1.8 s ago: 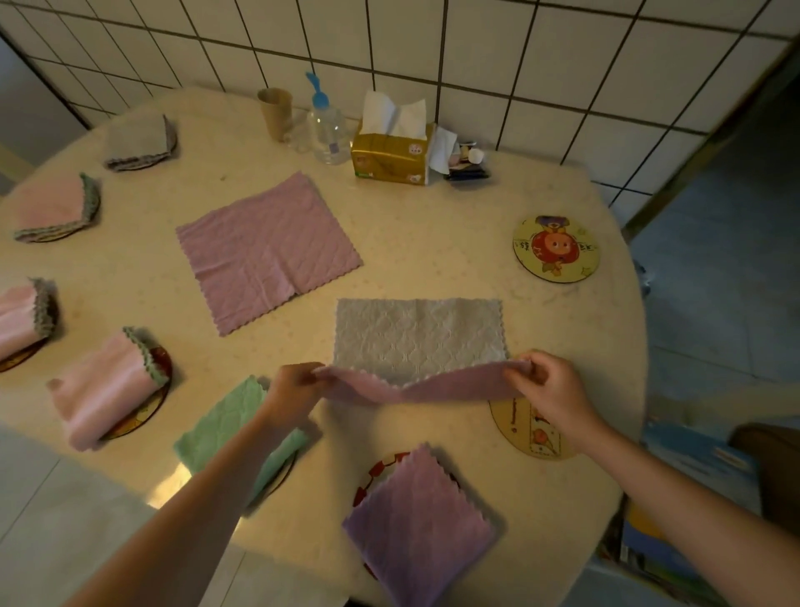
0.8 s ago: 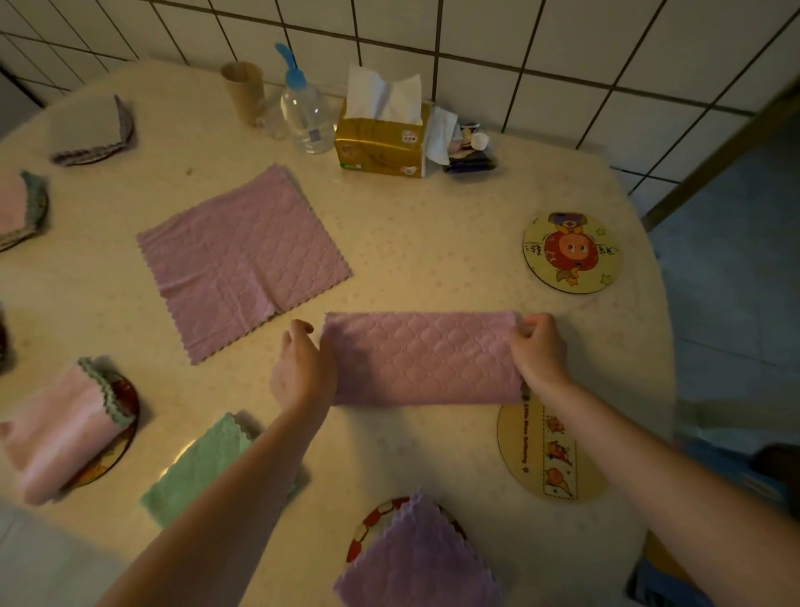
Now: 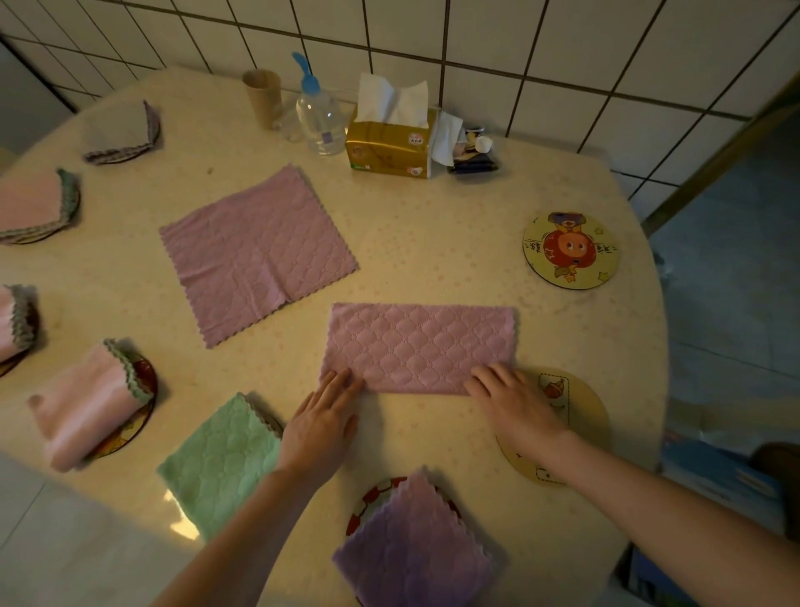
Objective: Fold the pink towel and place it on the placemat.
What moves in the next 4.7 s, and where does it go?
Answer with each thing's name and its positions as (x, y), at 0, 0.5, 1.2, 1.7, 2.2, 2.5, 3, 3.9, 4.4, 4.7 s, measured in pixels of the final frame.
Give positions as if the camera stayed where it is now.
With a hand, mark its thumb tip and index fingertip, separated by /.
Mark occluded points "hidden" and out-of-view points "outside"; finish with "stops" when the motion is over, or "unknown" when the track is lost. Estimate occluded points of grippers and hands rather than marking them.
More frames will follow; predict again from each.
mauve pink quilted towel: (421, 348) (419, 346) (403, 427) (382, 413) (369, 390) (370, 389) (371, 389) (385, 378) (545, 415) (562, 430)
left hand: (358, 415)/(358, 376) (371, 423)/(354, 372) (395, 483)/(410, 444) (341, 458)/(362, 460) (338, 399)/(345, 424) (335, 399)/(340, 415) (328, 411)/(306, 374) (345, 376)/(344, 370) (512, 446)/(500, 447) (536, 471)/(527, 472)
right hand: (503, 418)/(474, 391) (505, 403)/(480, 382) (484, 428)/(429, 408) (438, 425)/(425, 410) (402, 355)/(406, 366) (407, 360)/(411, 370) (405, 358)/(415, 362) (414, 379)/(422, 378) (571, 373)/(576, 362) (591, 376)/(581, 370)

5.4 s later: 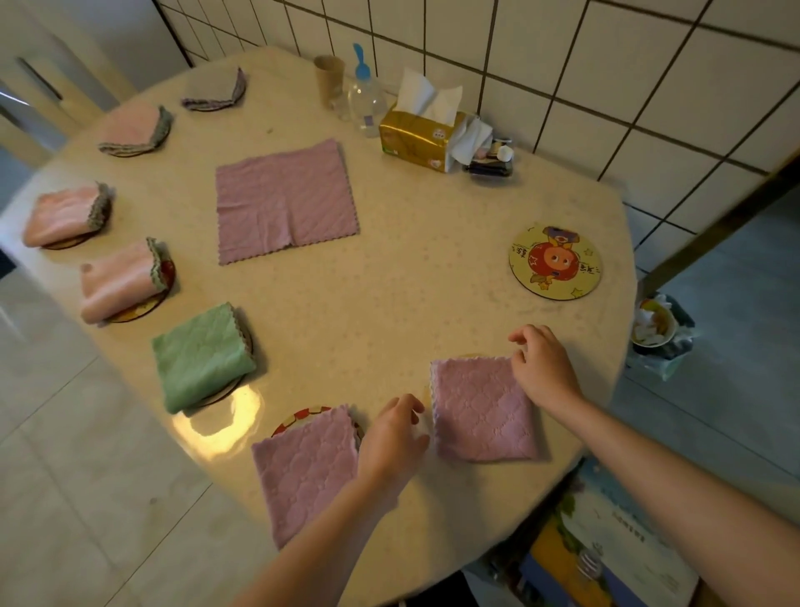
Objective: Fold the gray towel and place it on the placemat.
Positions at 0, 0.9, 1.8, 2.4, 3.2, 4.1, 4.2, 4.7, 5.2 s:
two-sided gray and pink towel: (285, 200) (282, 199) (292, 204) (306, 278) (333, 274) (326, 263) stops
left hand: (425, 429)/(423, 408) (223, 276)/(239, 257) (217, 256)/(222, 251) (208, 296)/(213, 288) (267, 223)/(263, 225) (267, 256)/(275, 242) (279, 291)/(299, 277) (248, 297)/(259, 266) (253, 290)/(262, 261)
right hand: (520, 350)/(512, 339) (335, 251)/(324, 243) (352, 233)/(334, 222) (347, 339)/(340, 334) (389, 242)/(384, 238) (374, 263)/(370, 252) (354, 295)/(344, 274) (376, 336)/(356, 298) (384, 307)/(359, 283)

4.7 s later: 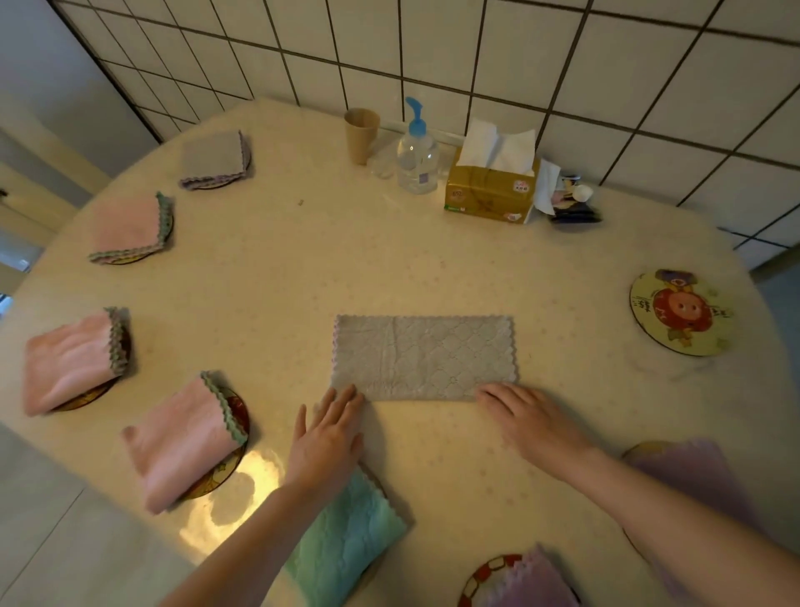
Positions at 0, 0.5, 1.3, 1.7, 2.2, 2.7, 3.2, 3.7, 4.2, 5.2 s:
two-sided gray and pink towel: (425, 357) (422, 356) (415, 430) (425, 440) (412, 410) (410, 408) (416, 408) (418, 406) (456, 399) (736, 359)
left hand: (359, 431)/(359, 386) (364, 421)/(360, 378) (410, 487)/(432, 449) (410, 495)/(430, 460) (376, 422)/(382, 427) (369, 419)/(369, 431) (372, 406)/(377, 377) (379, 386)/(364, 373) (410, 396)/(404, 403) (693, 363)/(685, 364)
right hand: (523, 443)/(486, 401) (526, 407)/(486, 382) (499, 460)/(446, 430) (501, 470)/(457, 447) (451, 396)/(457, 409) (452, 392)/(457, 403) (466, 427)/(476, 438) (426, 421)/(432, 428) (479, 399)/(485, 390) (777, 346)/(776, 330)

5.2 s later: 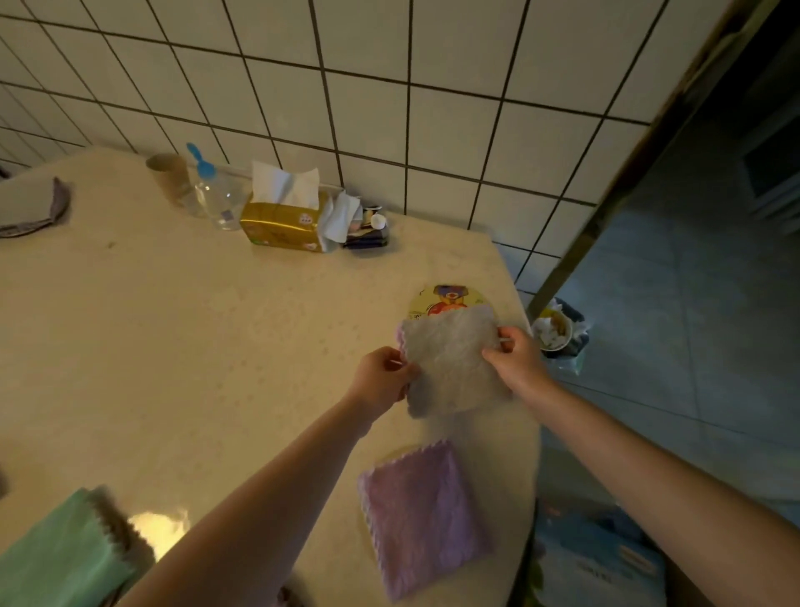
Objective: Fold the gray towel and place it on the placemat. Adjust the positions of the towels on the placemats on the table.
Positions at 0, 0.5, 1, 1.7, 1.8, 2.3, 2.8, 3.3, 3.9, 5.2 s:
mauve pink quilted towel: (422, 517) (422, 517) (422, 517) (422, 517) (422, 517) (426, 512) (438, 508) (425, 513) (426, 488) (426, 488)
two-sided gray and pink towel: (452, 359) (454, 317) (451, 323) (455, 317) (455, 318) (452, 315) (453, 319) (453, 316) (455, 319) (460, 318)
green quilted towel: (62, 557) (62, 557) (62, 557) (62, 557) (62, 557) (62, 557) (62, 557) (62, 557) (62, 557) (47, 580)
left hand: (414, 367)/(411, 369) (425, 320)/(420, 312) (424, 323)/(403, 306) (382, 445)/(372, 436) (381, 464)/(361, 454) (385, 498)/(368, 496) (417, 475)/(408, 468) (405, 483)/(405, 446) (359, 472)/(344, 443) (22, 606)/outside
right hand: (482, 344)/(490, 330) (481, 297)/(485, 290) (480, 305)/(487, 293) (483, 303)/(483, 309) (479, 304)/(483, 311) (470, 307)/(482, 305) (474, 319)/(472, 310) (472, 318)/(482, 298) (487, 337)/(491, 314) outside/(288, 601)

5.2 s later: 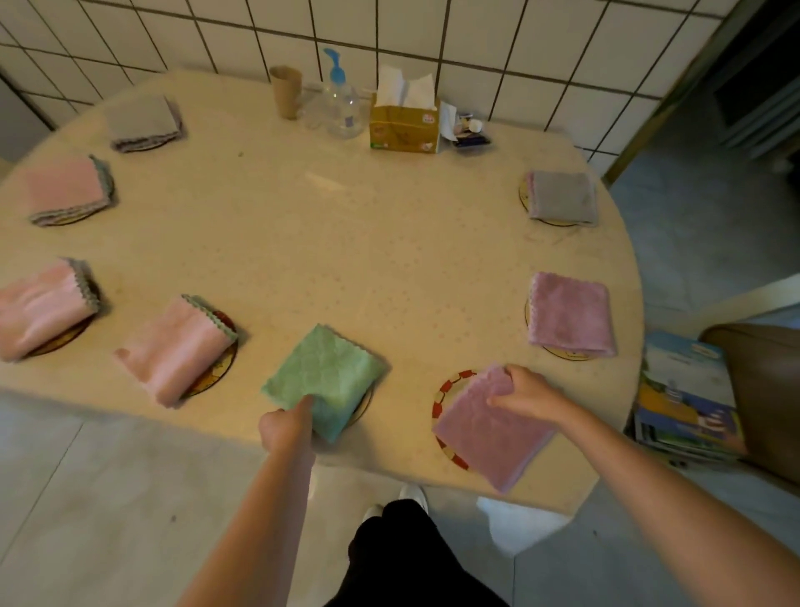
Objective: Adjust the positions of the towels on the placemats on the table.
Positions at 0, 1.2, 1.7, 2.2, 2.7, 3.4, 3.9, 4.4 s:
purple quilted towel: (495, 427) (480, 423) (481, 426) (506, 414) stops
light pink green-edged towel: (176, 349) (176, 349) (176, 349) (176, 349) (168, 347) (150, 337) (154, 343) (157, 344)
left hand: (317, 393)/(306, 412) (301, 376)/(304, 367) (272, 372)/(262, 365) (100, 355)/(97, 345) outside/(4, 338) (11, 298)/(26, 291) (3, 306)/(16, 295) (8, 297)/(29, 285)
right hand: (487, 400)/(498, 380) (507, 407)/(505, 392) (516, 403)/(515, 360) (281, 344)/(278, 325) (198, 316)/(216, 313) (155, 320)/(176, 318) (175, 341)/(198, 331) (185, 344)/(191, 339)

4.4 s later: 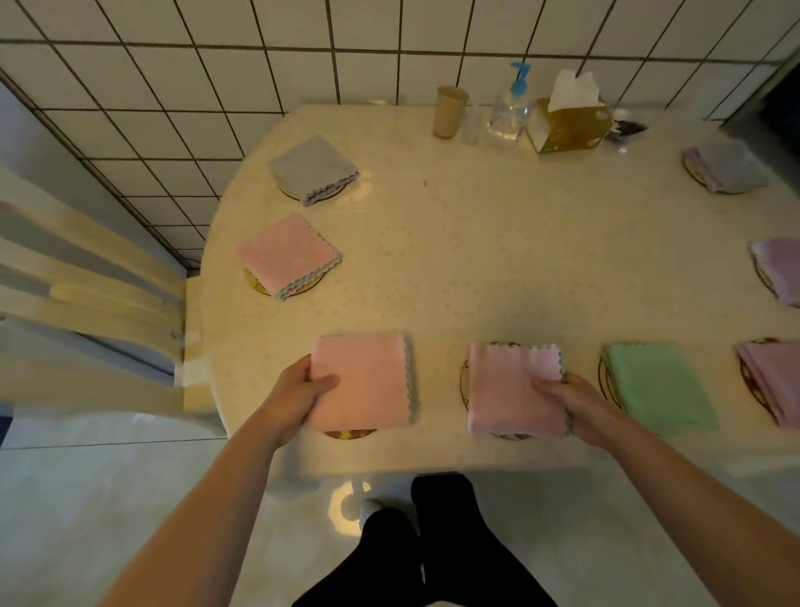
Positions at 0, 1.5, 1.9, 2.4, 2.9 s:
light pink green-edged towel: (515, 389) (477, 329) hidden hidden hidden
gray towel: (312, 169) (310, 169) (315, 175) (299, 159) (317, 174)
left hand: (334, 382)/(334, 363) (276, 265)/(268, 274) (274, 249)/(273, 243) (277, 244)/(281, 242) (274, 253)/(272, 243)
right hand: (532, 383)/(526, 376) (339, 151)/(349, 146) (320, 150)/(337, 155) (302, 145)/(305, 146) (325, 161)/(332, 160)

